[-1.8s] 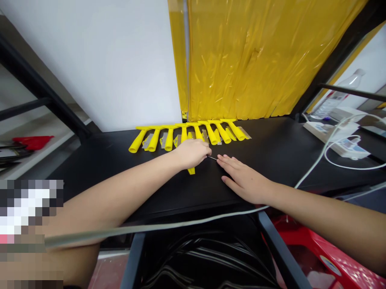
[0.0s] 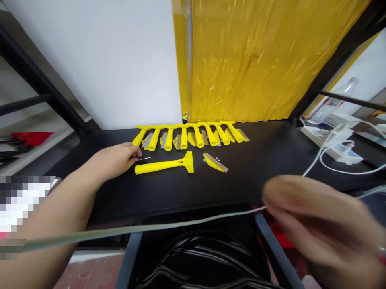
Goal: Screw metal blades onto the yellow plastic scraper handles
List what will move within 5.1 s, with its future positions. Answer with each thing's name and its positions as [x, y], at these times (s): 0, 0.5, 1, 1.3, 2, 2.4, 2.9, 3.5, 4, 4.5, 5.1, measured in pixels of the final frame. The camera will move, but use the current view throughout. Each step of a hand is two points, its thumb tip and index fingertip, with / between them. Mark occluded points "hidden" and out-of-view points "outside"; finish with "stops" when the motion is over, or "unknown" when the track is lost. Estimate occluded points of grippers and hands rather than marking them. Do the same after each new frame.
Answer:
small screwdriver with red and clear handle: [140, 159] [135, 160] [127, 162] stops
yellow plastic scraper handle: [169, 165] [169, 165] [175, 163] [179, 164] stops
metal scraper blade: [217, 161] [217, 161] [217, 161] [216, 162] [224, 152] [231, 155] hidden hidden [230, 156] stops
left hand: [137, 157]/[140, 158] [172, 148]/[172, 148] [182, 168]/[184, 162] [187, 169]/[188, 163] [185, 170]/[188, 163] stops

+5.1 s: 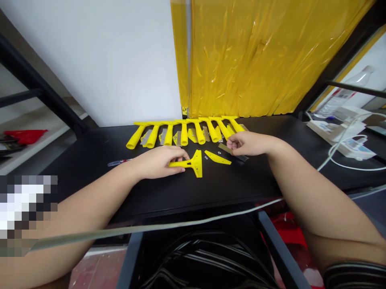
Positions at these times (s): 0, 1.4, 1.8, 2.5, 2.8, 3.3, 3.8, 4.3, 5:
metal scraper blade: [233, 153] [210, 153] [206, 156] [204, 155] [205, 156] [201, 154] [201, 155] stops
left hand: [185, 170]/[188, 163] [188, 166]/[190, 159] [189, 165]/[191, 156] [187, 164]/[200, 157] [187, 164]/[203, 162] [185, 162]/[200, 160] stops
right hand: [234, 155]/[232, 152] [208, 151]/[210, 138] [202, 154]/[206, 141] [201, 154]/[204, 143] [198, 154]/[204, 144] [223, 148]/[221, 146] [221, 154]/[217, 154] [213, 159]/[214, 155] [213, 159]/[213, 156]

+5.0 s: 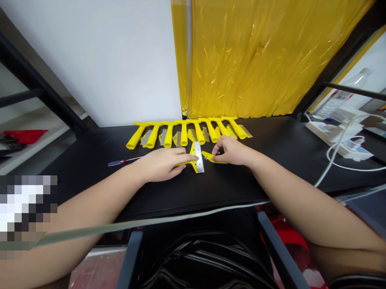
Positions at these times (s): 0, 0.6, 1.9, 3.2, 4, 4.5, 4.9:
metal scraper blade: [199, 157] [199, 159] [201, 164] [203, 165] [204, 160] [204, 155] [202, 155]
yellow plastic clamp plate: [214, 159] [215, 158] [201, 155] [199, 154] stops
right hand: [213, 160]/[213, 157] [212, 158]/[213, 157] [207, 158]/[204, 158] [206, 160]/[197, 156] [206, 157]/[200, 156] [206, 146]/[207, 135] [207, 161]/[204, 161]

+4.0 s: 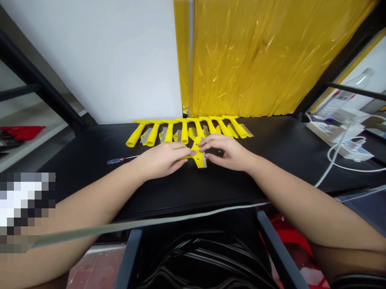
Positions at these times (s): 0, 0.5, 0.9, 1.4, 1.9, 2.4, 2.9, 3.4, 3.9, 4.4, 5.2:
yellow plastic scraper handle: [182, 158] [182, 158] [181, 159] [180, 159] [180, 160] [182, 162] [181, 161] [181, 161] [181, 159] [182, 156] [184, 148]
metal scraper blade: [204, 159] [205, 153] [202, 154] [201, 155] [202, 158] [203, 159] [203, 158] [202, 158] [202, 162] [201, 152] [200, 136]
yellow plastic clamp plate: [199, 153] [200, 153] [197, 153] [197, 154] [198, 157] [198, 158] [198, 157] [197, 157] [197, 155] [197, 152] [196, 140]
small metal screw: hidden hidden hidden hidden [201, 146] [199, 150] [198, 149] [197, 149] [196, 147] [195, 142] [194, 133]
small metal screw: hidden hidden hidden hidden [210, 156] [210, 156] [210, 156] [210, 155] [202, 156] [198, 157] hidden
left hand: [186, 159]/[194, 157] [187, 159]/[195, 158] [184, 160]/[193, 158] [184, 161]/[192, 160] [184, 162]/[193, 162] [187, 162]/[195, 162] [185, 163]/[194, 162] [186, 163]/[192, 161] [184, 161]/[191, 160] [185, 156]/[191, 156] [187, 150]/[193, 146]
right hand: [207, 155]/[200, 154] [206, 145]/[208, 134] [207, 160]/[204, 160] [209, 158]/[211, 160] [201, 148]/[201, 145] [199, 153]/[200, 139] [211, 146]/[207, 146] [213, 155]/[208, 158] [205, 157]/[206, 156] [200, 158]/[200, 154] [197, 151]/[196, 140]

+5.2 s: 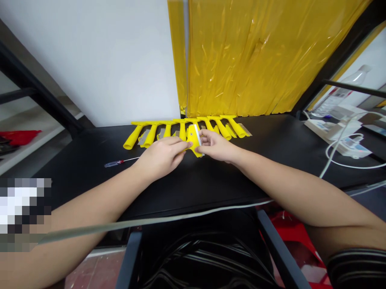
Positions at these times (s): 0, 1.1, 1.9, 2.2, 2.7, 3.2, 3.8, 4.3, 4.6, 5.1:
yellow plastic scraper handle: [182, 149] [183, 154] [181, 153] [180, 153] [181, 153] [183, 154] [185, 155] [185, 154] [170, 159] [168, 153]
metal scraper blade: [198, 136] [201, 145] [200, 146] [199, 147] [199, 144] [200, 143] [203, 150] [203, 146] [198, 139] [188, 126]
yellow plastic clamp plate: [194, 140] [197, 146] [195, 146] [193, 145] [194, 145] [196, 145] [198, 149] [199, 147] hidden hidden
left hand: [185, 151]/[191, 147] [187, 156]/[194, 152] [184, 155]/[191, 151] [184, 155]/[191, 150] [184, 154]/[191, 151] [186, 155]/[193, 151] [187, 157]/[196, 155] [185, 157]/[196, 156] [185, 149]/[184, 143] [180, 142]/[175, 132]
right hand: [195, 152]/[194, 141] [199, 156]/[197, 145] [197, 155]/[196, 144] [196, 156]/[194, 153] [195, 155]/[197, 148] [196, 153]/[196, 139] [197, 148]/[200, 141] [203, 137]/[206, 139] [223, 156]/[220, 154] [217, 151]/[215, 152]

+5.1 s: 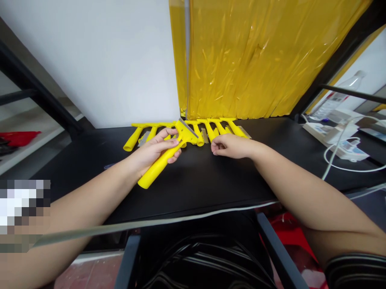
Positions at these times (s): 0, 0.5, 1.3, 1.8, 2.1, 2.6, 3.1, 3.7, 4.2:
yellow plastic scraper handle: [168, 155] [168, 156] [168, 157] [171, 160] [172, 161] [172, 162] [171, 160] [170, 160] [150, 142]
metal scraper blade: [189, 128] [190, 132] [191, 133] [192, 131] [192, 131] [194, 133] [193, 132] [192, 133] [168, 114]
small metal screw: hidden hidden [204, 155] [199, 146] [197, 148] [198, 149] hidden hidden hidden
left hand: [181, 144]/[175, 135] [181, 145]/[176, 135] [182, 146]/[177, 137] [185, 147]/[180, 139] [186, 148]/[181, 140] [187, 149]/[181, 142] [184, 147]/[180, 139] [182, 147]/[179, 137] [161, 129]/[158, 120]
right hand: [217, 154]/[215, 155] [215, 144]/[215, 144] [206, 158]/[205, 156] [199, 147]/[202, 146] [199, 148]/[201, 148] [196, 153]/[206, 143] [198, 151]/[203, 141] [198, 149]/[201, 139] [196, 157]/[196, 157]

